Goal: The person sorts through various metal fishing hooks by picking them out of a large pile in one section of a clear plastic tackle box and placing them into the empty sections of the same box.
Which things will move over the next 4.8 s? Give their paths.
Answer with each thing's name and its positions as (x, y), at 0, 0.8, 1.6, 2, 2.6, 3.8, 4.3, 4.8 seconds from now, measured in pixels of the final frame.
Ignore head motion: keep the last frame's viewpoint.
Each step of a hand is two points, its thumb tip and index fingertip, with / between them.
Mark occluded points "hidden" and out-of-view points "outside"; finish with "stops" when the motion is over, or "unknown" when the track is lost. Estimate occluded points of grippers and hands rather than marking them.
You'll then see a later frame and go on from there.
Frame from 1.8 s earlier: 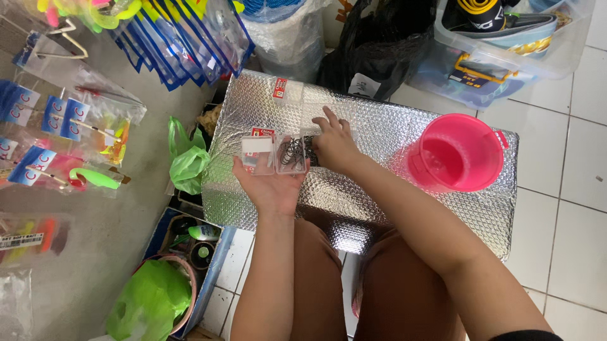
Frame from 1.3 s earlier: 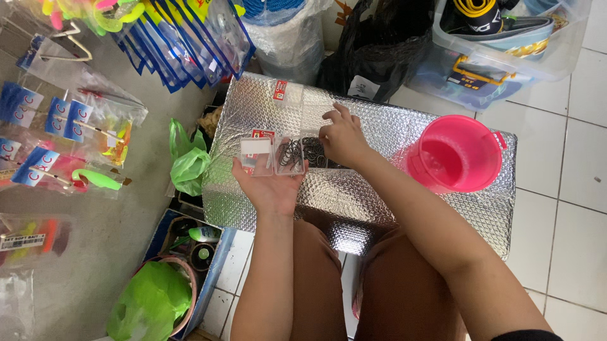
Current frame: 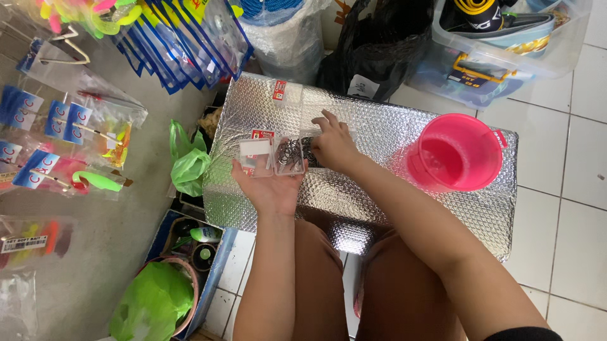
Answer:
small clear hinged box of fishing hooks: (273, 157) (286, 157) (269, 157) (272, 158) (280, 155) (271, 157) (272, 156) (282, 156)
left hand: (234, 162)/(270, 137) (249, 153)/(284, 142) (230, 162)/(262, 138) (231, 159)/(267, 138) (240, 154)/(276, 140) (229, 157)/(264, 145) (232, 159)/(266, 145) (243, 154)/(278, 141)
right hand: (315, 151)/(315, 152) (305, 151)/(302, 147) (316, 145)/(317, 144) (322, 121)/(321, 118) (313, 125)/(314, 124) (312, 140)/(321, 145) (318, 153)/(324, 149) (313, 134)/(316, 128)

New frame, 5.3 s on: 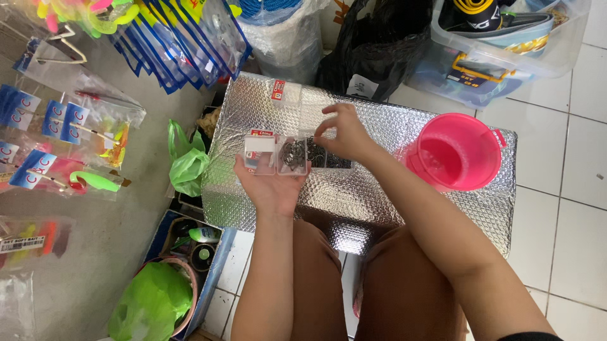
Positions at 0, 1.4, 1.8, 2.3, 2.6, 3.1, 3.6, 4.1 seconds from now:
left hand: (236, 157)/(272, 144) (238, 150)/(277, 137) (287, 152)/(281, 140) (289, 154)/(285, 141) (288, 154)/(285, 145) (281, 148)/(276, 144) (271, 146)/(275, 144) (280, 146)/(284, 148)
right hand: (314, 141)/(317, 137) (320, 140)/(314, 136) (319, 138)/(313, 133) (304, 136)/(293, 131) (301, 140)/(296, 127) (318, 159)/(312, 151) (315, 151)/(315, 152) (312, 133)/(315, 136)

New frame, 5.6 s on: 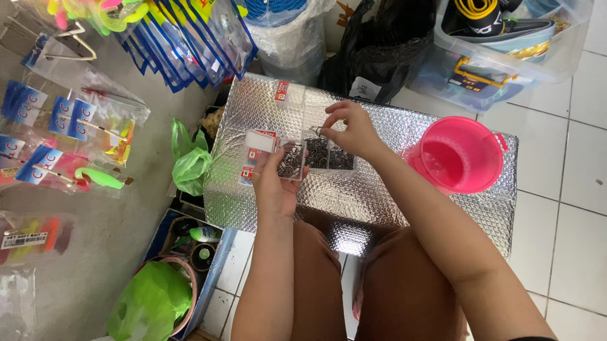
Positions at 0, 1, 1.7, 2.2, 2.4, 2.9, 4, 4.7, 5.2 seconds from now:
small clear hinged box of fishing hooks: (278, 155) (292, 154) (293, 156) (292, 154) (292, 154) (289, 155) (277, 154) (299, 156) (279, 155)
dark metal fishing hook: (316, 131) (302, 141) (302, 143) (304, 144) (302, 143) (299, 147) hidden hidden hidden
left hand: (283, 151)/(280, 144) (301, 151)/(291, 142) (305, 151)/(293, 140) (307, 154)/(290, 139) (306, 154)/(289, 140) (294, 146)/(288, 140) (274, 149)/(278, 144) (293, 143)/(299, 148) (286, 150)/(278, 144)
right hand: (324, 133)/(324, 129) (311, 143)/(309, 136) (310, 148)/(310, 139) (315, 146)/(311, 139) (311, 147)/(310, 139) (309, 149)/(306, 143) (318, 143)/(318, 139) (308, 149)/(307, 146) (314, 152)/(311, 145)

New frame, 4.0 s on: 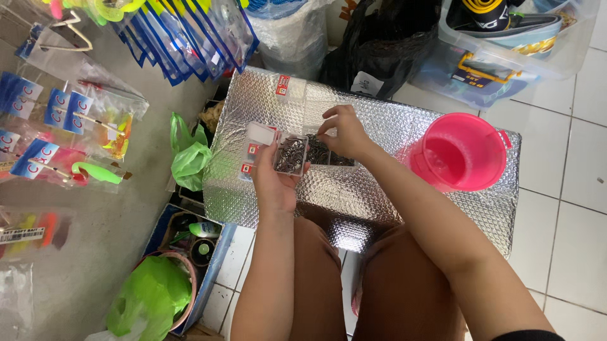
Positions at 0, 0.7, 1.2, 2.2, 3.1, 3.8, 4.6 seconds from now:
small clear hinged box of fishing hooks: (279, 150) (301, 152) (280, 151) (278, 151) (291, 148) (281, 150) (290, 148)
left hand: (276, 144)/(280, 139) (295, 139)/(301, 144) (287, 146)/(279, 139) (278, 143)/(278, 139) (290, 143)/(288, 138) (280, 141)/(280, 136) (289, 142)/(286, 134)
right hand: (320, 138)/(320, 134) (310, 145)/(309, 141) (316, 148)/(313, 141) (321, 143)/(320, 143) (318, 113)/(317, 111) (317, 136)/(316, 132) (322, 112)/(322, 115)

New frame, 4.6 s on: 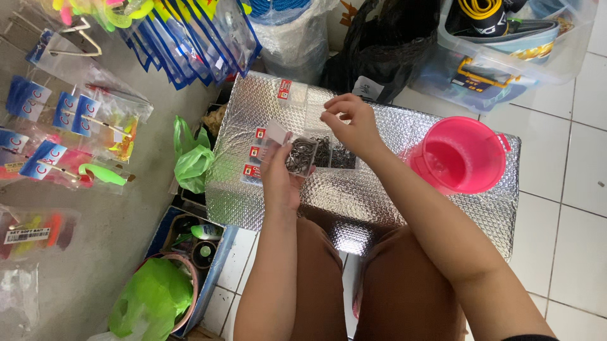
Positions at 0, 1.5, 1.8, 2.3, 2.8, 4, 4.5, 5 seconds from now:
left hand: (291, 144)/(288, 137) (287, 143)/(284, 137) (296, 142)/(281, 138) (288, 144)/(279, 138) (290, 139)/(294, 142) (310, 148)/(294, 134) stops
right hand: (323, 116)/(323, 118) (323, 121)/(319, 119) (323, 150)/(320, 145) (321, 138)/(321, 135) (309, 146)/(308, 140) (324, 159)/(321, 151) (325, 142)/(326, 141) (328, 138)/(329, 138)

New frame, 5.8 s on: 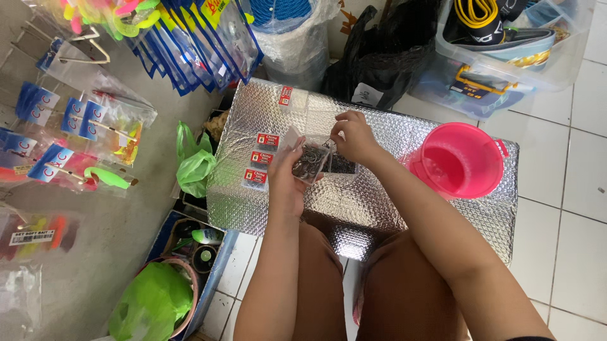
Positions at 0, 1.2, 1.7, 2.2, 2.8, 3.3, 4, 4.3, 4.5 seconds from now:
small clear hinged box of fishing hooks: (304, 157) (299, 151) (269, 152) (275, 152) (277, 152) (284, 153) (295, 151) (283, 151) (282, 151)
left hand: (301, 152)/(299, 142) (288, 149)/(298, 139) (260, 152)/(264, 142) (265, 150)/(269, 143) (268, 151)/(274, 140) (274, 151)/(279, 142) (284, 146)/(299, 142) (270, 148)/(280, 142) (272, 148)/(281, 141)
right hand: (332, 137)/(334, 137) (327, 130)/(328, 130) (325, 161)/(325, 157) (332, 164)/(328, 156) (335, 154)/(332, 149) (336, 147)/(328, 144) (309, 146)/(303, 141) (324, 155)/(328, 154) (324, 158)/(325, 155)

